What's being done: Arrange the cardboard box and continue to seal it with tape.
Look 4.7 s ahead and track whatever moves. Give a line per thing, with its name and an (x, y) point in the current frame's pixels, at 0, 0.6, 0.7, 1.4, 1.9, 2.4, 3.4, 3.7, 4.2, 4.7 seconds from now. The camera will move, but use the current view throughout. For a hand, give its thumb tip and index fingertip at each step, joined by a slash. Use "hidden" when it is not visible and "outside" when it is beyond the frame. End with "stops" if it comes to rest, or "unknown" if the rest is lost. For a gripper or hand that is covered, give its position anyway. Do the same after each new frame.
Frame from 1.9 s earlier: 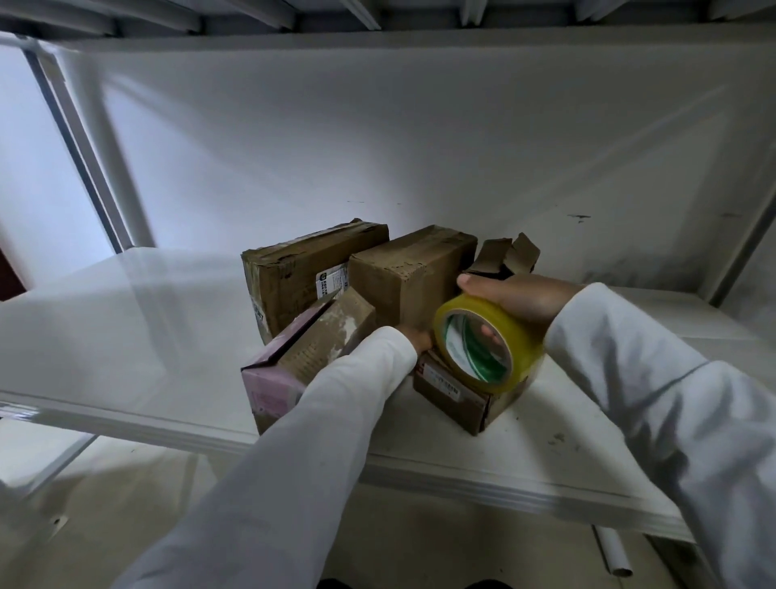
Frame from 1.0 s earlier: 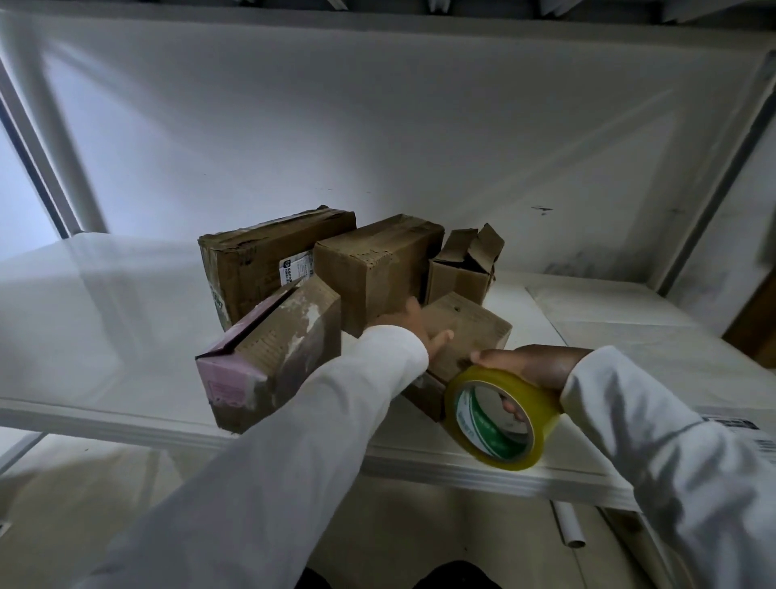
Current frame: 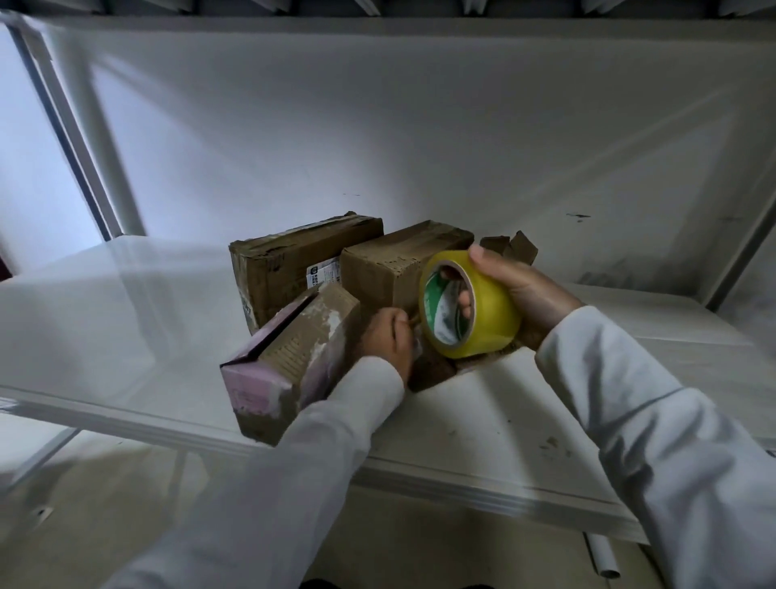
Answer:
yellow tape roll: (468, 304) (450, 300) (452, 304) (474, 377) (481, 373) (471, 302) (461, 297) (476, 317) (458, 318) (467, 331)
small closed cardboard box with red-and-white label: (446, 353) (439, 346) (440, 345) (445, 324) (455, 325) (435, 345) (427, 335) (428, 341) stops
left hand: (403, 307)/(401, 311) (466, 355)/(406, 304) (451, 345)/(399, 299) (442, 377)/(385, 304) (450, 315)/(404, 293) (416, 297)/(403, 336) (447, 334)/(384, 289) (450, 338)/(395, 289) (440, 332)/(394, 295) (443, 335)/(398, 295)
right hand: (465, 252)/(438, 285) (447, 246)/(430, 280) (439, 251)/(433, 289) (469, 329)/(466, 360) (458, 332)/(458, 343) (499, 282)/(468, 281) (458, 249)/(459, 271) (449, 264)/(462, 282) (424, 279)/(448, 294) (440, 286)/(460, 303)

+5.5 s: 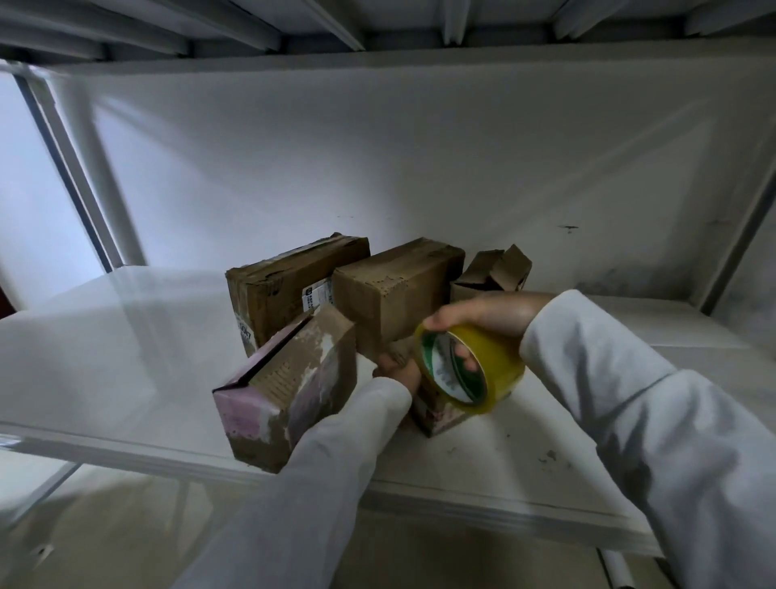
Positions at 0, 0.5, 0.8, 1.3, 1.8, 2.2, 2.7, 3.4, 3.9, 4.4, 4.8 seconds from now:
yellow tape roll: (469, 363) (508, 405) (514, 378) (515, 425) (508, 424) (504, 441) (502, 450) (501, 452) (479, 355) (453, 316) (417, 304)
small closed cardboard box with red-and-white label: (444, 393) (444, 371) (444, 383) (447, 380) (454, 381) (461, 381) (473, 376) (471, 378) (445, 395) (451, 378) (412, 349)
left hand: (413, 348)/(393, 355) (426, 346)/(388, 355) (451, 353)/(398, 354) (397, 323)/(396, 346) (432, 332)/(404, 355) (414, 342)/(401, 345) (486, 361)/(413, 332) (510, 382)/(436, 337) (420, 320)/(409, 342) (449, 419)/(418, 350) (425, 380)/(388, 332)
right hand: (427, 323)/(451, 346) (460, 353)/(476, 388) (477, 323)/(505, 363) (463, 381)/(479, 410) (463, 386)/(482, 415) (478, 407)/(481, 432) (465, 440)/(478, 430) (486, 461)/(467, 437) (500, 338)/(468, 343) (450, 268)/(444, 286) (396, 277)/(399, 297)

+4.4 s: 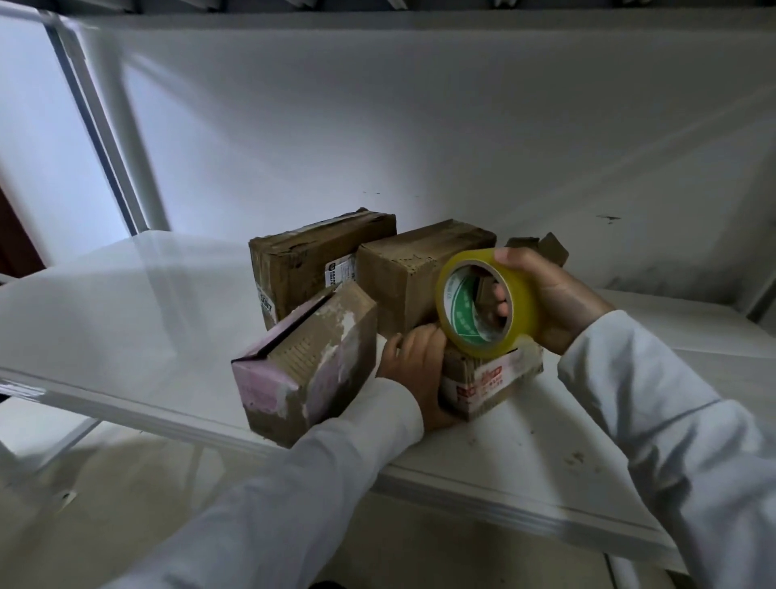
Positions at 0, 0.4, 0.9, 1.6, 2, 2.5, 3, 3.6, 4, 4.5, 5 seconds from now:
yellow tape roll: (487, 304) (449, 287) (463, 298) (467, 316) (475, 322) (479, 384) (504, 340) (508, 359) (510, 357) (482, 336) (508, 382)
small closed cardboard box with red-and-white label: (481, 369) (442, 335) (442, 343) (439, 342) (443, 345) (451, 327) (454, 366) (457, 364) (462, 370) (460, 371) (461, 339)
left hand: (470, 410)/(442, 336) (448, 367)/(412, 315) (451, 373)/(416, 321) (446, 379)/(413, 319) (444, 379)/(419, 319) (443, 360)/(393, 312) (462, 379)/(419, 349) (482, 308)/(447, 325) (468, 299)/(462, 309) (471, 404)/(426, 309) (459, 396)/(411, 312)
right hand: (489, 251)/(482, 270) (429, 257)/(429, 279) (449, 272)/(451, 284) (451, 284)/(456, 293) (452, 286)/(465, 302) (450, 351)/(467, 335) (473, 295)/(486, 335) (481, 325)/(487, 342) (477, 309)/(482, 342) (456, 284)/(459, 322) (466, 326)/(486, 357)

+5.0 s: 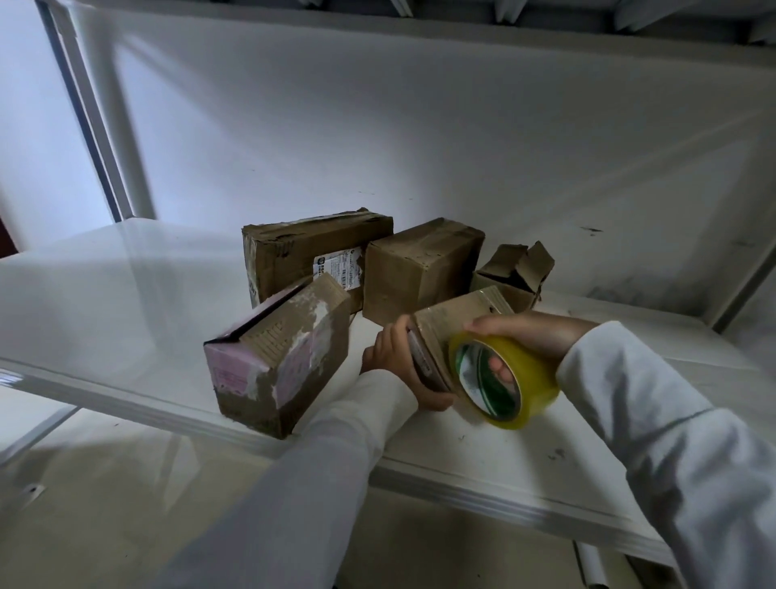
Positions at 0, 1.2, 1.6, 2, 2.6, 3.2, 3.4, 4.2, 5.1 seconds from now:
yellow tape roll: (501, 379) (494, 412) (499, 413) (467, 305) (458, 302) (500, 377) (504, 391) (486, 413) (487, 418)
small closed cardboard box with red-and-white label: (458, 336) (457, 340) (451, 345) (469, 378) (473, 380) (467, 345) (481, 344) (484, 346) (479, 341)
black-handled scissors: (670, 433) (670, 433) (670, 433) (670, 433) (670, 433) (670, 433) (670, 433) (670, 433) (648, 422)
left hand: (449, 393)/(405, 311) (414, 343)/(407, 317) (407, 306)/(406, 314) (424, 320)/(428, 323) (474, 385)/(418, 293) (465, 366)/(420, 290) (468, 367)/(422, 293) (469, 354)/(424, 300) (463, 354)/(419, 300)
right hand: (463, 324)/(481, 355) (441, 361)/(463, 375) (464, 374)/(472, 398) (453, 261)/(451, 291) (446, 250)/(440, 286) (486, 318)/(479, 352) (502, 338)/(490, 364) (480, 384)/(485, 392) (623, 433)/(688, 433)

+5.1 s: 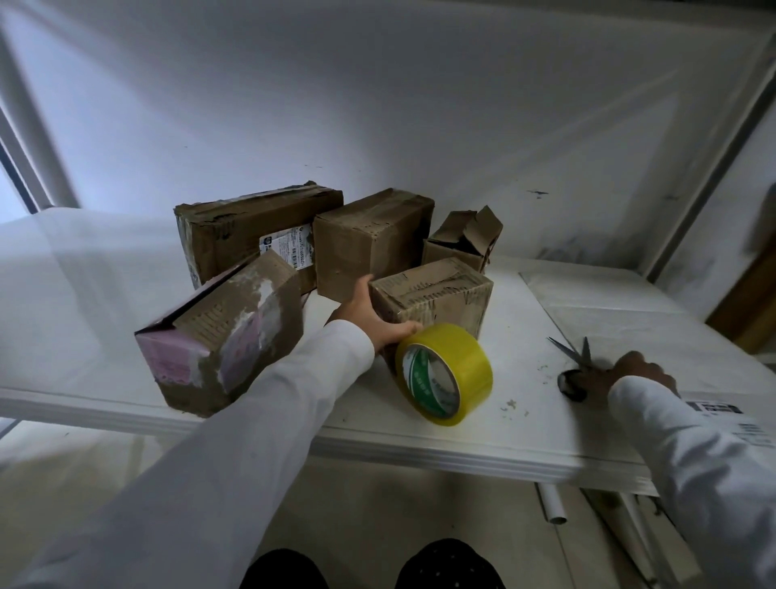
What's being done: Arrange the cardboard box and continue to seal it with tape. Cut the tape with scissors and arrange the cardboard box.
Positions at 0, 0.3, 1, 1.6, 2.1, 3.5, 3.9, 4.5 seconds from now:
black-handled scissors: (588, 367) (561, 329) (492, 310) (480, 310) (465, 305) (585, 368) stops
left hand: (416, 321)/(371, 271) (417, 322)/(375, 282) (418, 332)/(389, 293) (417, 333)/(390, 292) (416, 334)/(388, 291) (414, 328)/(383, 287) (424, 324)/(381, 287) (393, 344)/(366, 303)
right hand: (568, 380)/(623, 373) (562, 336)/(570, 328) (534, 343)/(494, 318) (510, 351)/(491, 319) (495, 334)/(479, 307) (556, 368)/(554, 354) (416, 316)/(418, 311) (409, 325)/(406, 324)

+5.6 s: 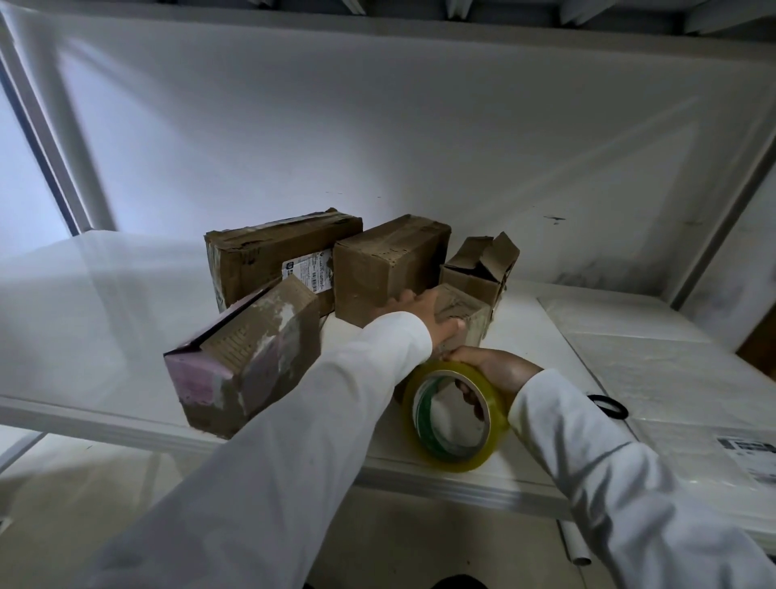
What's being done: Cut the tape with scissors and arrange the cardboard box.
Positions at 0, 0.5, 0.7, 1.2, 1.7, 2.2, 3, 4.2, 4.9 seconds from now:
yellow tape roll: (455, 415) (491, 413) (483, 420) (524, 388) (521, 374) (536, 374) stops
small closed cardboard box with red-and-white label: (455, 330) (441, 340) (438, 338) (440, 376) stops
black-handled scissors: (600, 404) (600, 404) (600, 404) (600, 404) (600, 404) (584, 407) (621, 367) (562, 398) (584, 400)
left hand: (459, 319)/(434, 287) (461, 321)/(419, 286) (460, 318)/(416, 290) (458, 314)/(459, 272) (488, 328)/(480, 314) (491, 331)/(496, 348) (492, 333)/(497, 350) (477, 320)/(483, 320) (456, 315)/(470, 291)
right hand: (442, 353)/(440, 366) (456, 348)/(458, 360) (456, 357)/(463, 382) (482, 328)/(481, 330) (486, 324)/(481, 331) (589, 404)/(593, 404) (585, 371)/(577, 365) (526, 406)/(480, 401) (511, 361)/(471, 401)

